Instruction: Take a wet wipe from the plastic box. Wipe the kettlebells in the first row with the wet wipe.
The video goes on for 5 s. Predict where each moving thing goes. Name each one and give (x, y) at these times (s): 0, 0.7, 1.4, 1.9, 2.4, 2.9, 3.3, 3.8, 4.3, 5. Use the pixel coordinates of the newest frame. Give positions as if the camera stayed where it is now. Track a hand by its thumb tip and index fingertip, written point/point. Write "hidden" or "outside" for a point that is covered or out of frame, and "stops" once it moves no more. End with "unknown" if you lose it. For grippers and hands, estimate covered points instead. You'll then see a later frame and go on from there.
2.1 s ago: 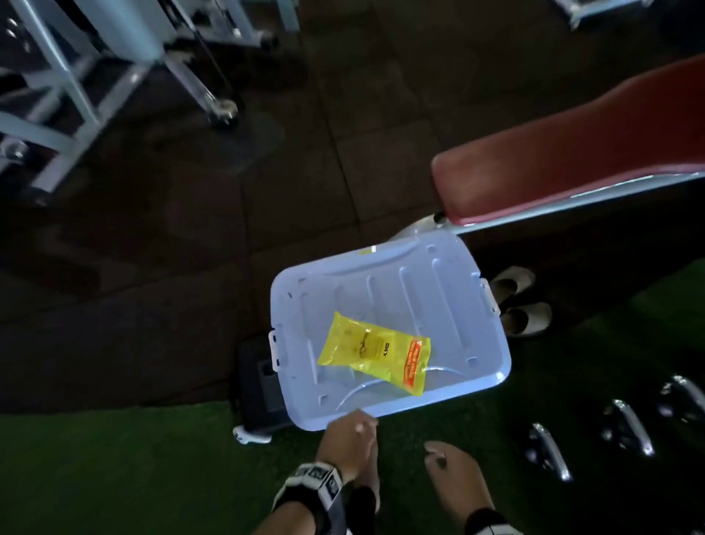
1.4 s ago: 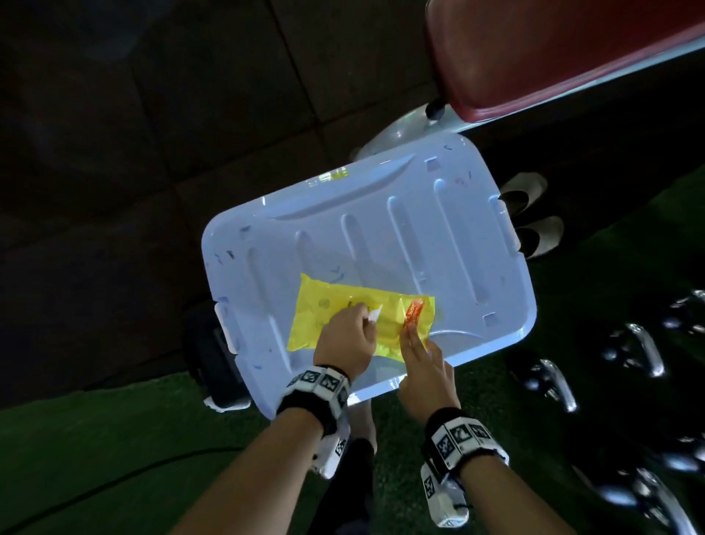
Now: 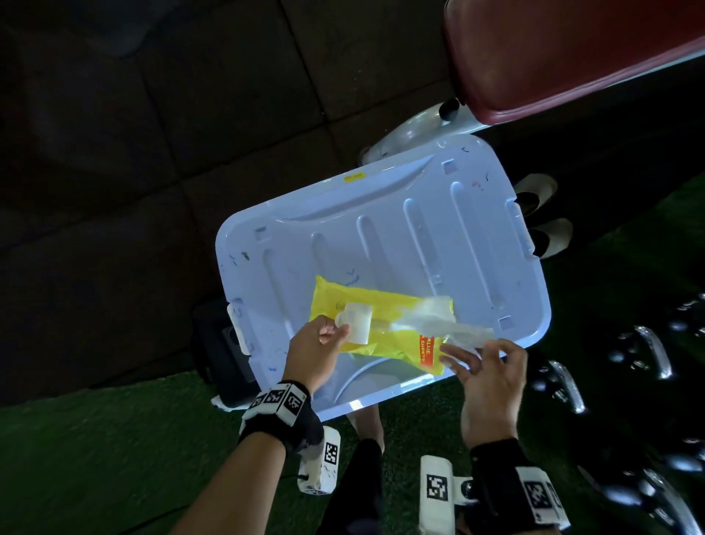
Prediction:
yellow wet wipe pack: (381, 324) (380, 325) (402, 343) hidden hidden hidden hidden hidden hidden hidden
white wet wipe: (438, 323) (439, 351) (645, 503) (612, 448) (601, 419) (590, 414) (579, 394) (586, 408) (582, 411) (549, 404)
left hand: (345, 325)/(337, 338) (409, 360)/(402, 322) (532, 457)/(531, 441) (530, 390)/(521, 361) (555, 387)/(545, 362) (551, 382)/(541, 357) (547, 381)/(542, 364) (553, 388)/(544, 364) (553, 388)/(544, 365) (535, 380)/(521, 369)
right hand: (485, 346)/(492, 346) (455, 356)/(440, 344) (637, 495)/(668, 497) (606, 445)/(621, 447) (591, 415)/(597, 422) (585, 411)/(599, 413) (577, 394)/(586, 391) (586, 412)/(595, 408) (585, 417)/(591, 412) (554, 403)/(545, 404)

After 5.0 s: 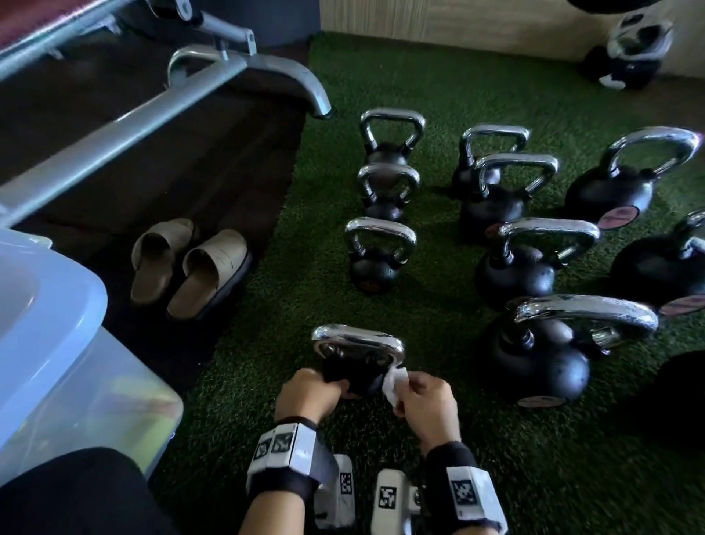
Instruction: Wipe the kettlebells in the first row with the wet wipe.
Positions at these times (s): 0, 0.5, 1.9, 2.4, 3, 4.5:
white wet wipe: (394, 384) (375, 395) (316, 328) (319, 356) (344, 335) (356, 339)
left hand: (351, 380)/(335, 389) (371, 384)/(387, 391) (312, 331)/(307, 327) (318, 361)/(309, 357) (343, 331)/(337, 328) (357, 337)/(352, 332)
right hand: (397, 376)/(391, 389) (377, 394)/(382, 388) (366, 367)/(377, 361) (369, 367)/(377, 362) (379, 371)/(378, 355) (358, 367)/(364, 345)

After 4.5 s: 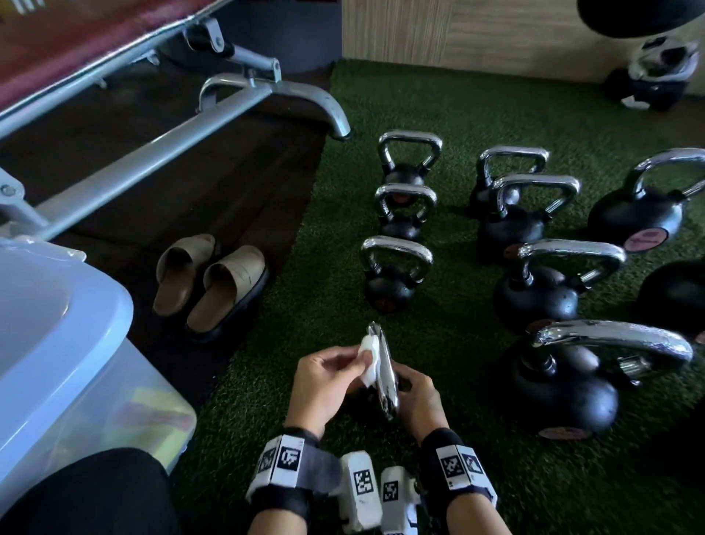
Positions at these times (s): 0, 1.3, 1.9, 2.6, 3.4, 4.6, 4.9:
white wet wipe: (369, 357) (363, 356) (415, 353) (391, 348) (388, 326) (382, 401) (381, 406)
left hand: (370, 355)/(366, 350) (361, 365)/(359, 349) (358, 414)/(359, 351) (385, 411)/(373, 349) (386, 414)/(373, 350) (386, 421)/(396, 364) (383, 421)/(382, 363)
right hand: (371, 387)/(378, 365) (400, 358)/(401, 342) (412, 353)/(411, 342) (389, 348)/(385, 353) (391, 326)/(388, 316) (381, 394)/(372, 385) (380, 396)/(365, 395)

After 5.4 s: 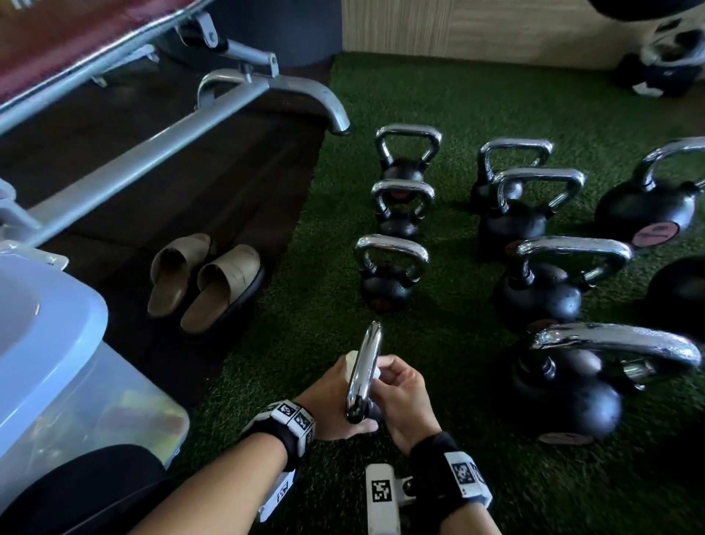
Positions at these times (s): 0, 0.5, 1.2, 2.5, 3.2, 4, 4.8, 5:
white wet wipe: (357, 365) (382, 359) (357, 361) (429, 367) (415, 246) (408, 232) (421, 244) (425, 251)
small black kettlebell with chrome handle: (365, 378) (367, 381) (369, 380) (377, 372) stops
left hand: (376, 425)/(380, 368) (377, 427)/(386, 350) (376, 426)/(374, 353) (347, 372)/(343, 345) (359, 281)/(353, 253) (384, 272)/(381, 270) stops
right hand: (361, 383)/(367, 370) (378, 365)/(379, 356) (381, 356)/(377, 357) (415, 376)/(414, 354) (414, 243)/(406, 250) (402, 236)/(400, 224) (419, 249)/(418, 247) (425, 253)/(423, 248)

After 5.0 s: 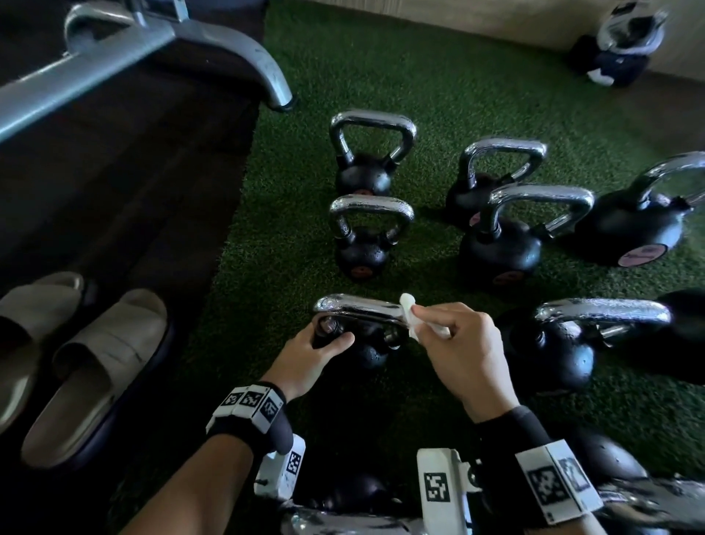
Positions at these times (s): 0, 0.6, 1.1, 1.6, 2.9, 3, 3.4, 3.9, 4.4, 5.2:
white wet wipe: (413, 315) (408, 351) (393, 338) (365, 292) (314, 331) (317, 331) (335, 292) (358, 293) (367, 282) (340, 360)
small black kettlebell with chrome handle: (359, 333) (363, 332) (373, 331) (373, 331) (362, 334) (363, 334) (363, 329) (359, 325) (359, 331) (363, 333)
left hand: (356, 336)/(350, 328) (359, 337)/(348, 328) (371, 314)/(388, 313) (363, 296)/(365, 269) (313, 327)/(325, 312) (316, 334)/(326, 329) (343, 298)/(341, 308) (353, 296)/(357, 295) (359, 289)/(365, 274) (350, 367)/(350, 359)
right hand: (413, 318)/(410, 312) (403, 350)/(407, 347) (401, 353)/(403, 341) (414, 330)/(426, 306) (375, 354)/(387, 342) (375, 355)/(386, 343) (377, 390)/(383, 381) (352, 348)/(367, 317) (357, 348)/(369, 317) (358, 350)/(367, 321)

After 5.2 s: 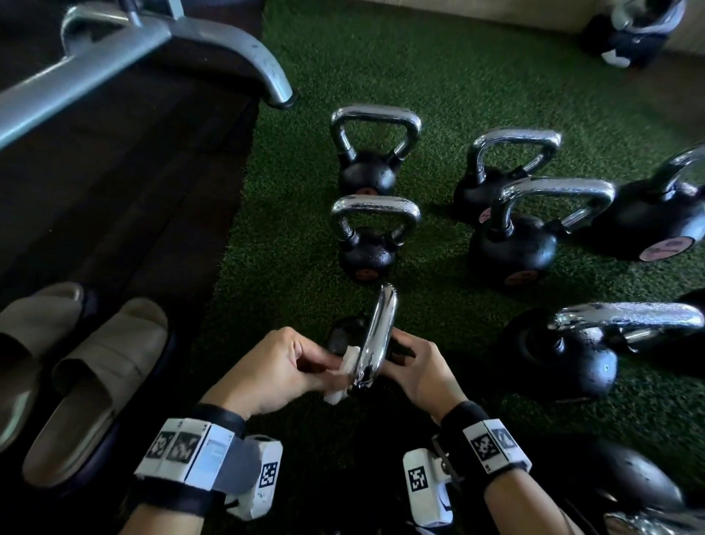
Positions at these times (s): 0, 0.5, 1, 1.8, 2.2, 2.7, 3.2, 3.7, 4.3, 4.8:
white wet wipe: (344, 373) (337, 320) (409, 295) (390, 284) (382, 280) (352, 290) (342, 319) (346, 316) (349, 313) (362, 308)
small black kettlebell with chrome handle: (368, 341) (364, 339) (364, 339) (363, 335) (359, 323) (350, 312) (344, 307) (347, 313) (344, 316) (349, 325)
left hand: (354, 381)/(354, 371) (328, 331)/(322, 319) (334, 320)/(344, 292) (377, 376)/(357, 303) (375, 366)/(357, 300) (373, 350)/(354, 307) (366, 347)/(361, 332) (363, 355)/(350, 322) (364, 358)/(350, 313) (366, 365)/(355, 304)
right hand: (363, 361)/(373, 327) (371, 332)/(374, 295) (407, 303)/(414, 288) (381, 308)/(382, 291) (387, 285)/(378, 264) (362, 295)/(354, 278) (346, 324)/(347, 309) (345, 319)/(337, 312) (351, 317)/(345, 306) (348, 318)/(363, 310)

